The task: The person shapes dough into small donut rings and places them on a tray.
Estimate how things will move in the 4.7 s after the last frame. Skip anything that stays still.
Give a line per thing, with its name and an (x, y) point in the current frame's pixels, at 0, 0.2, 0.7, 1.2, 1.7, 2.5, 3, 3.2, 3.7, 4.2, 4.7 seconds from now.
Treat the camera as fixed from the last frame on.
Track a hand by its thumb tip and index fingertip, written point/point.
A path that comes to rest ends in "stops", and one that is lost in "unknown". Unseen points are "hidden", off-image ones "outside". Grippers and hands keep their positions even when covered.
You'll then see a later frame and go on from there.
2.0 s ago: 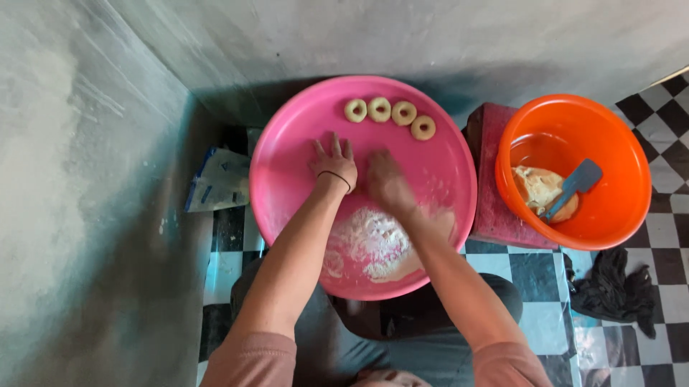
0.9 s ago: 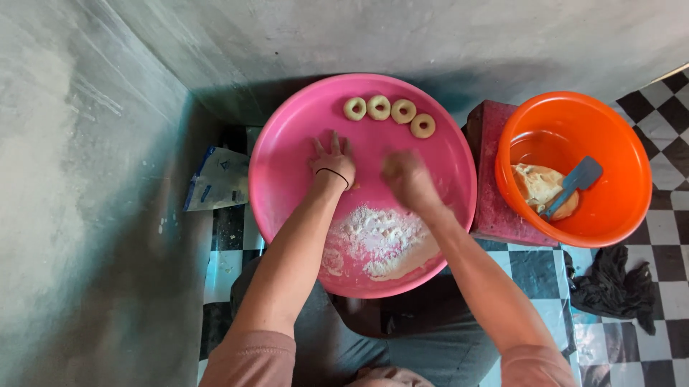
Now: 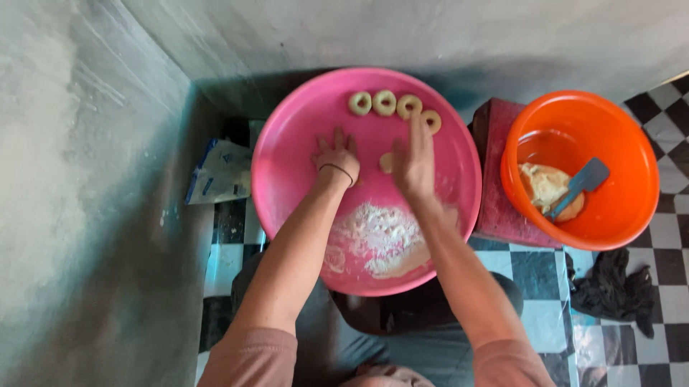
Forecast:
small dough ball: (388, 162) (392, 164) (406, 169) (434, 180) (424, 197) (403, 139) (373, 149) (367, 161) (367, 166) stops
left hand: (355, 178)/(351, 133) (346, 175)/(351, 134) (350, 172)/(350, 133) (411, 126)/(440, 141) (431, 164)/(453, 135) (402, 158)/(399, 143) (369, 156)/(367, 152) (357, 162)/(359, 162) (340, 164)/(339, 160) stops
right hand: (386, 149)/(399, 121) (375, 167)/(380, 144) (400, 169)/(402, 157) (429, 191)/(449, 180) (428, 209)/(449, 177) (412, 149)/(415, 124) (381, 148)/(379, 139) (371, 157)/(375, 151) (375, 162)/(377, 156) (386, 177)/(375, 163) (390, 186)/(372, 171)

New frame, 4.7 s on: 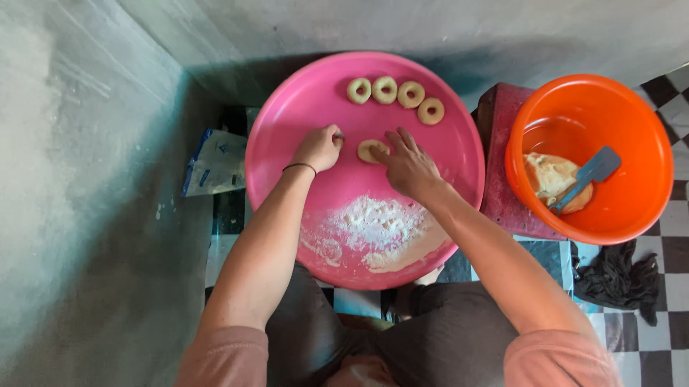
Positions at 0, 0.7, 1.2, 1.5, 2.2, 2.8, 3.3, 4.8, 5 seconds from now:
left hand: (337, 143)/(342, 140) (339, 145)/(342, 141) (341, 145)/(343, 141) (342, 143)/(345, 141) (343, 144)/(344, 139) (342, 143)/(344, 141) (343, 145)/(344, 142) (363, 155)/(359, 143) (365, 150)/(363, 143)
right hand: (393, 168)/(374, 153) (382, 166)/(369, 143) (393, 166)/(374, 152) (393, 174)/(387, 149) (383, 165)/(363, 151) (381, 187)/(383, 157) (382, 169)/(375, 156) (383, 152)/(380, 142) (379, 157)/(380, 145)

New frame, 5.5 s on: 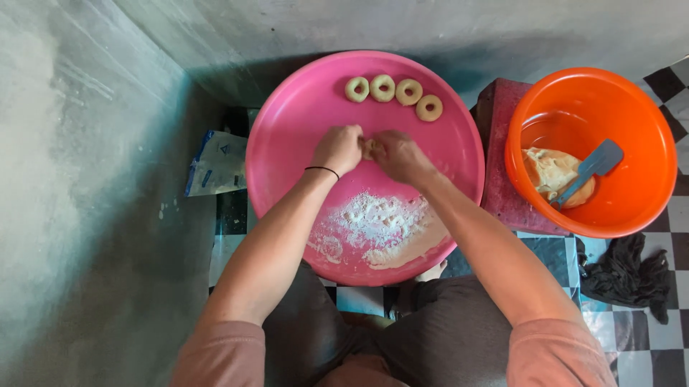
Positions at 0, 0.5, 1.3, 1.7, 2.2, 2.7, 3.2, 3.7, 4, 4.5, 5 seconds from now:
small dough ball: (369, 148) (374, 129) (386, 124) (383, 142) (378, 153) (377, 151) (376, 150) (376, 148) (377, 144) (380, 138) (376, 147)
left hand: (355, 143)/(358, 144) (340, 139)/(341, 133) stops
right hand: (371, 148)/(372, 136) (383, 143)/(373, 122) (386, 136)/(390, 116) (389, 155)/(379, 123) (378, 165)/(375, 147) (376, 153)/(366, 138) (374, 167)/(367, 151) (371, 150)/(366, 121) (368, 168)/(361, 155) (387, 149)/(377, 116) (376, 154)/(383, 139)

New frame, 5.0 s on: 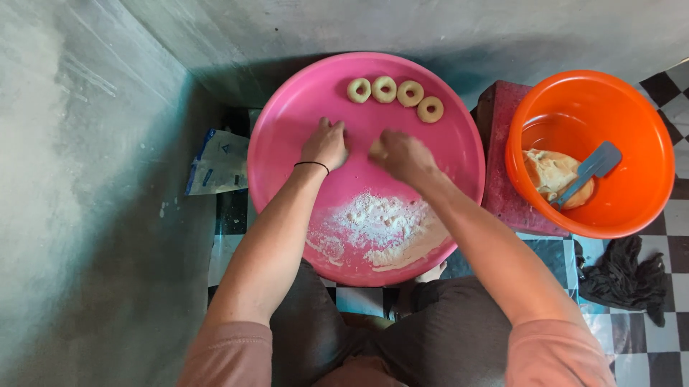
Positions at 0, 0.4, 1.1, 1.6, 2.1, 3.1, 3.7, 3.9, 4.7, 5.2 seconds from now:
right hand: (378, 157)/(385, 143) (379, 157)/(373, 124) (394, 145)/(376, 125) (379, 165)/(366, 149) (378, 159)/(376, 123) (384, 150)/(376, 117) (373, 169)/(379, 132) (372, 155)/(365, 126) (388, 153)/(373, 130) (375, 150)/(369, 128)

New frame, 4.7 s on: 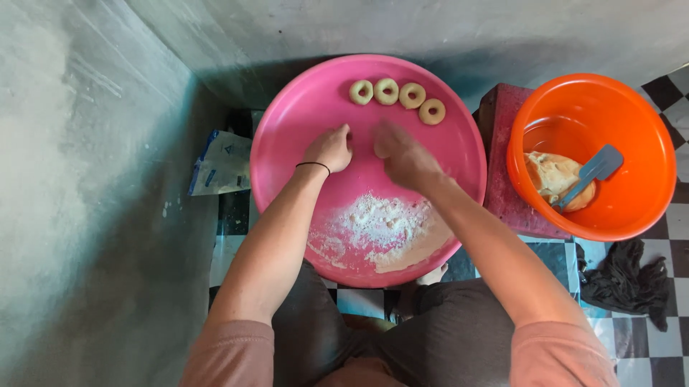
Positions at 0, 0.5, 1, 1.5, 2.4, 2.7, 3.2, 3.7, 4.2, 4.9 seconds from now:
small dough ball: (382, 147) (375, 151) hidden hidden (385, 151) (385, 151) (385, 152) (388, 155) (392, 158) (388, 146)
right hand: (390, 155)/(376, 132) (377, 152)/(371, 130) (362, 165)/(356, 150) (380, 168)/(366, 143) (391, 144)/(384, 116) (370, 167)/(365, 150) (386, 161)/(383, 139) (389, 149)/(376, 113) (393, 155)/(393, 135) (387, 149)/(384, 130)

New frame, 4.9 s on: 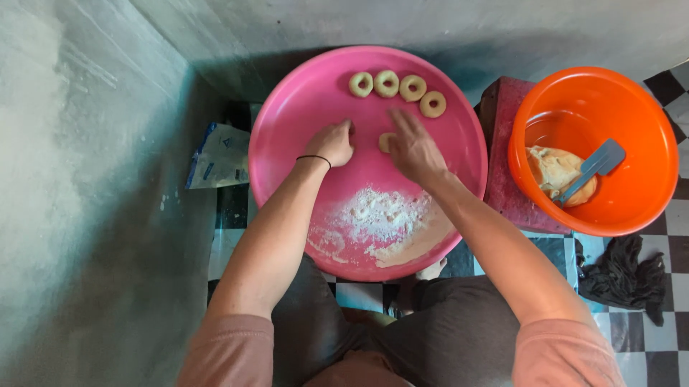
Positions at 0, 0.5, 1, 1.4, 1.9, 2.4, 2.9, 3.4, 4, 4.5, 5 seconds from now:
small dough ball: (388, 142) (390, 134) (392, 125) (394, 118) (389, 133) (385, 146) (383, 147) (381, 147) (385, 145) (386, 122) hidden
right hand: (386, 146)/(384, 126) (381, 136)/(380, 110) (369, 156)/(363, 137) (389, 135)/(389, 112) (378, 159)/(372, 146) (385, 155)/(384, 123) (377, 141)/(382, 132) (385, 151)/(383, 121) (379, 149)/(382, 131) (377, 134)/(378, 108) (376, 159)/(364, 148)

